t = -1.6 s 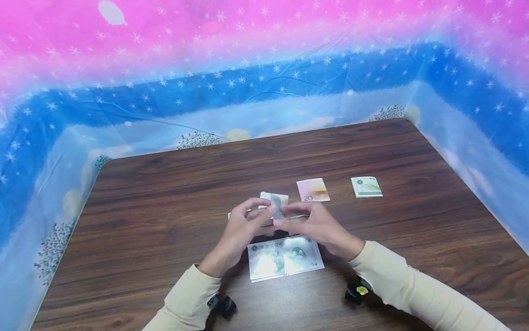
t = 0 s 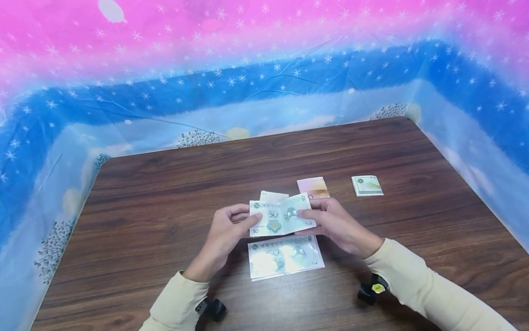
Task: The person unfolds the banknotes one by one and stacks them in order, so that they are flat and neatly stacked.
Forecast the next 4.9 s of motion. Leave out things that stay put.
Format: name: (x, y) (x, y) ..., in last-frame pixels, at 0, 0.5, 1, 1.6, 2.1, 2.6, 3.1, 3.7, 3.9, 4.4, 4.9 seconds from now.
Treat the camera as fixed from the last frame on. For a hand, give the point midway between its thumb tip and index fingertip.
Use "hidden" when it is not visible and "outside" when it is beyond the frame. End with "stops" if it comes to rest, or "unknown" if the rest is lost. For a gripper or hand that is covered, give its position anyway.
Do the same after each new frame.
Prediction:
green 50 yuan banknote: (282, 215) (283, 219) (285, 238) (285, 255) stops
left hand: (255, 212) (254, 214) (254, 231) (255, 248) (254, 250) (252, 236) (248, 227) stops
right hand: (289, 207) (295, 211) (302, 229) (302, 244) (301, 240) (307, 232) (318, 205) (312, 186) (311, 186) (313, 186) (319, 178)

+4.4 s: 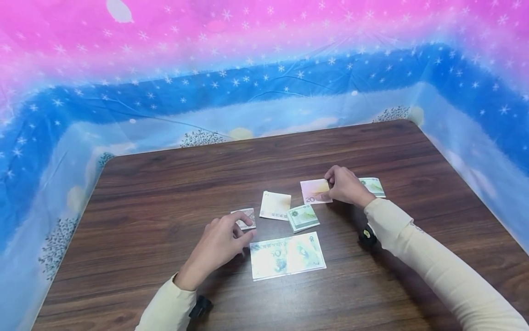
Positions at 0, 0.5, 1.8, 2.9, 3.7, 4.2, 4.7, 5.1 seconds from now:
pink 20 yuan banknote: (316, 191) (318, 188) (284, 218) (278, 217) (283, 223) (284, 227) (285, 245) (288, 255)
left hand: (250, 227) (251, 227) (265, 215) (272, 212) (260, 215) (254, 219) (256, 237) (259, 245)
right hand: (315, 187) (321, 179) (289, 209) (271, 218) (289, 217) (295, 219) (302, 233) (302, 239)

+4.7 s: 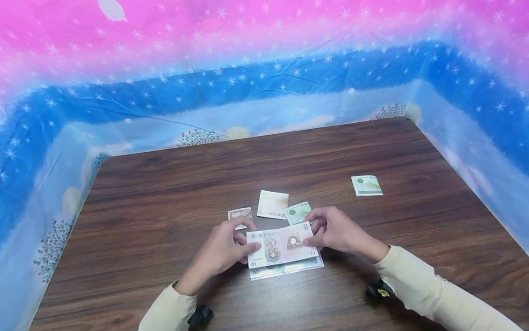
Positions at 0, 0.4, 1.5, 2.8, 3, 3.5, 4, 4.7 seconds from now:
pink 20 yuan banknote: (282, 245) (285, 254) stops
pale 20 yuan banknote: (273, 204) (273, 204) (273, 204) (275, 199) (276, 198) (281, 186) (283, 191) (276, 206)
left hand: (253, 237) (256, 244) (252, 232) (251, 231) (250, 231) (248, 230) (249, 222) (260, 210)
right hand: (299, 232) (299, 238) (291, 215) (275, 192) (278, 189) (286, 180) (289, 191) (282, 210)

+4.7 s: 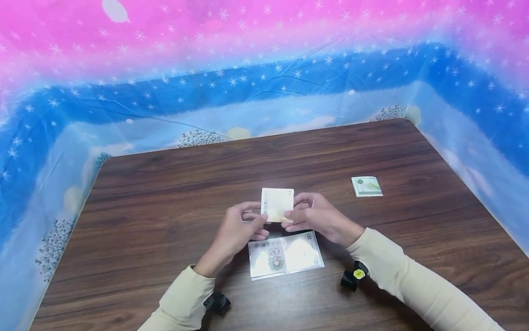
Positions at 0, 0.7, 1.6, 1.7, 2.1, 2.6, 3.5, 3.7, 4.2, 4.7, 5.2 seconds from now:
pale 20 yuan banknote: (277, 205) (281, 218) (281, 215) (281, 216) (276, 215) (275, 217) (280, 225) (280, 229) (285, 244) (287, 254) (286, 255)
left hand: (260, 210) (262, 212) (268, 214) (269, 214) (273, 210) (271, 211) (255, 218) (253, 222) (258, 238) (258, 247) (257, 246)
right hand: (283, 210) (281, 212) (275, 211) (274, 213) (269, 217) (267, 218) (287, 214) (290, 216) (297, 228) (297, 237) (301, 235)

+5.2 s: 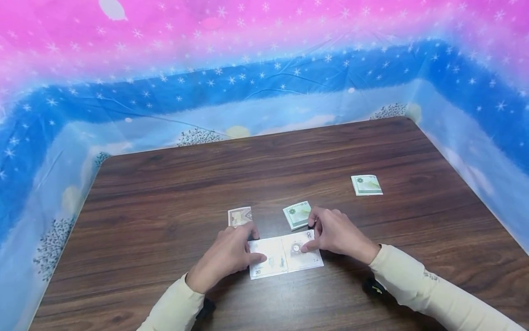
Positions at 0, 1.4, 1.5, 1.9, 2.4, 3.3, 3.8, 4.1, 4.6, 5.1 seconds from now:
green 2 yuan banknote: (298, 215) (300, 212) (300, 211) (300, 208) (288, 209) (274, 210) (273, 214) (275, 217) (279, 222) (279, 237)
left hand: (256, 245) (253, 234) (254, 234) (257, 225) (264, 210) (270, 206) (268, 209) (262, 209) (255, 216) (257, 230)
right hand: (300, 234) (301, 205) (301, 204) (303, 196) (293, 197) (271, 212) (270, 215) (280, 213) (286, 215) (291, 226)

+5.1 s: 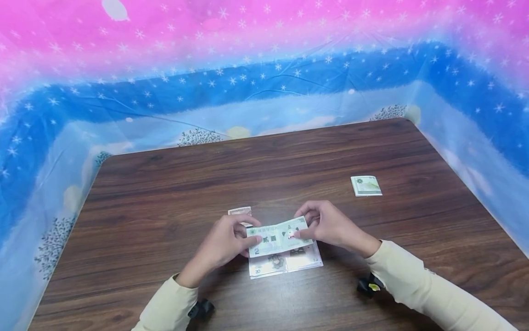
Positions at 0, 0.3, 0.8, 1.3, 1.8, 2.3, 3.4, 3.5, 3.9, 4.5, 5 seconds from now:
green 2 yuan banknote: (279, 237) (280, 247) (283, 253) stops
folded green banknote: (366, 186) (366, 186) (366, 186) (366, 186) (364, 186) (366, 187) (320, 199) (314, 200) (291, 208) (279, 211) (277, 210)
left hand: (257, 230) (258, 240) (257, 246) (256, 236) (254, 231) (255, 231) (256, 213) (259, 211) (267, 208) (265, 202) (271, 205)
right hand: (290, 226) (291, 235) (294, 240) (308, 217) (351, 185) (358, 184) (321, 187) (316, 189) (295, 196) (278, 207) (271, 212)

